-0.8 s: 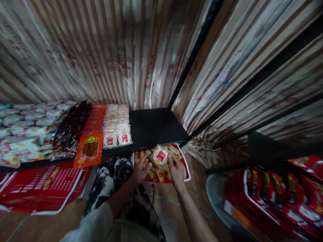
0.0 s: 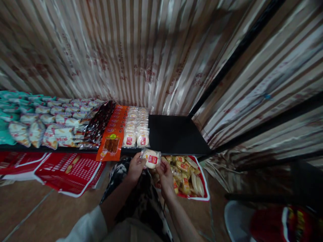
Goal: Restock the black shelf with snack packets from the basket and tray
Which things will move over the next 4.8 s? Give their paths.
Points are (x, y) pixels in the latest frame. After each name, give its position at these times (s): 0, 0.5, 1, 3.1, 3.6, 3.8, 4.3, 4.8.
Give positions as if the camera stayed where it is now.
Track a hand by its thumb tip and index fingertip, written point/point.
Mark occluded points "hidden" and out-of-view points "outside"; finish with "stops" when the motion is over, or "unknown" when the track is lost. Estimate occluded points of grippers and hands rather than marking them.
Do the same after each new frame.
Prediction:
round white rice cracker packet: (151, 159) (146, 155) (143, 144) (142, 141) stops
round white rice cracker packet: (195, 184) (195, 184) (195, 184) (200, 182) (175, 174) (167, 176) (146, 158) (139, 153)
left hand: (147, 159)/(146, 154) (142, 152)/(144, 144) (138, 152)/(141, 145) (167, 189)/(170, 190) (163, 176)/(166, 167) (160, 169)/(160, 160) (142, 156)/(140, 157) (136, 160)/(135, 160)
right hand: (158, 164)/(159, 159) (151, 156)/(151, 153) (147, 144)/(147, 144) (211, 188)/(207, 189) (185, 177)/(182, 180) (176, 174)/(176, 180) (157, 164)/(157, 158) unknown

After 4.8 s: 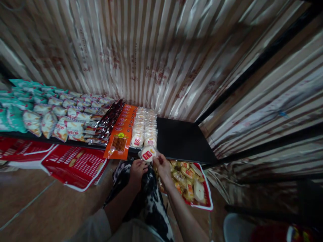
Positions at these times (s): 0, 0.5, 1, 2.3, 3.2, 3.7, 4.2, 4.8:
round white rice cracker packet: (148, 155) (138, 144) stops
round white rice cracker packet: (199, 192) (199, 192) (199, 192) (199, 189) (201, 183) (176, 182) (156, 158) (150, 149)
left hand: (144, 162)/(143, 161) (139, 154)/(140, 147) (139, 152)/(141, 145) (168, 180)/(172, 177) (172, 189)/(176, 188) (169, 174)/(168, 171) (151, 159)/(150, 161) (140, 156)/(142, 150)

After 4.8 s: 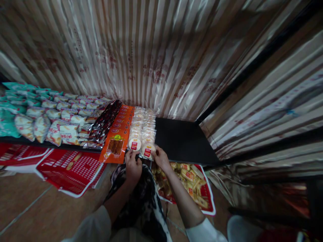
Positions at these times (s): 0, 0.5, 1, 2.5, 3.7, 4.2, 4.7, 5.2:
round white rice cracker packet: hidden hidden hidden hidden (154, 166) (133, 150) (135, 146) (136, 145)
left hand: (137, 159)/(139, 153) (137, 155)/(138, 148) (137, 156)/(139, 150) (172, 187)/(174, 192) (146, 166)/(144, 159) (136, 155)/(130, 145) (134, 151)/(132, 143) (136, 150)/(134, 143)
right hand: (152, 150)/(151, 147) (150, 150)/(156, 142) (147, 151)/(151, 142) (202, 175)/(197, 173) (157, 166)/(157, 164) (138, 150)/(138, 151) (148, 152)/(147, 145) (148, 151)/(147, 147)

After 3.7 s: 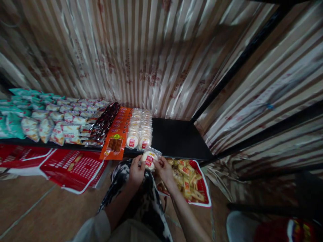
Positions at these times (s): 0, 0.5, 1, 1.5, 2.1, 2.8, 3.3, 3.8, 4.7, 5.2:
round white rice cracker packet: (150, 159) (131, 147) (133, 145) (134, 143) stops
left hand: (143, 160)/(142, 155) (134, 152)/(129, 143) (133, 148)/(130, 141) (134, 147)/(132, 140) (144, 151)/(146, 142) (147, 152)/(146, 141) (147, 152)/(146, 141) (148, 152)/(146, 141) (142, 151)/(144, 141) unknown
right hand: (153, 160)/(154, 159) (136, 146)/(136, 147) (145, 149)/(145, 142) (146, 148)/(144, 145) (151, 144)/(148, 142) (140, 128)/(140, 122) (130, 123)/(129, 120) (130, 119)/(130, 118) (163, 130)/(160, 129) (158, 121)/(156, 119)

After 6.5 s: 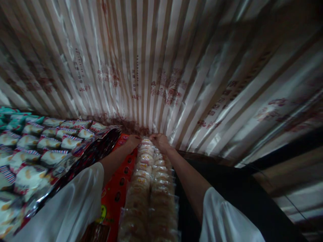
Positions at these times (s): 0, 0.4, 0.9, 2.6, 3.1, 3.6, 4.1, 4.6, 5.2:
left hand: (141, 142)/(144, 141) (141, 142)/(143, 141) (140, 140)/(140, 139) (141, 150)/(143, 150) (138, 159)/(137, 160) unknown
right hand: (151, 138)/(149, 140) (152, 138)/(149, 138) (152, 140)/(150, 142) (153, 152)/(151, 152) (153, 152)/(150, 150) (151, 159)/(149, 160) (152, 158)/(151, 158) (147, 165)/(146, 165) (148, 165)/(147, 166)

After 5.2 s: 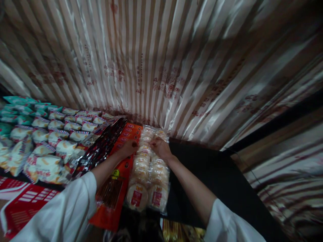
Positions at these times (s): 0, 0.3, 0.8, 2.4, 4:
right hand: (150, 145)/(149, 146) (150, 146)/(148, 146) (150, 148)/(150, 148) (147, 154)/(146, 155) (146, 161)/(146, 163)

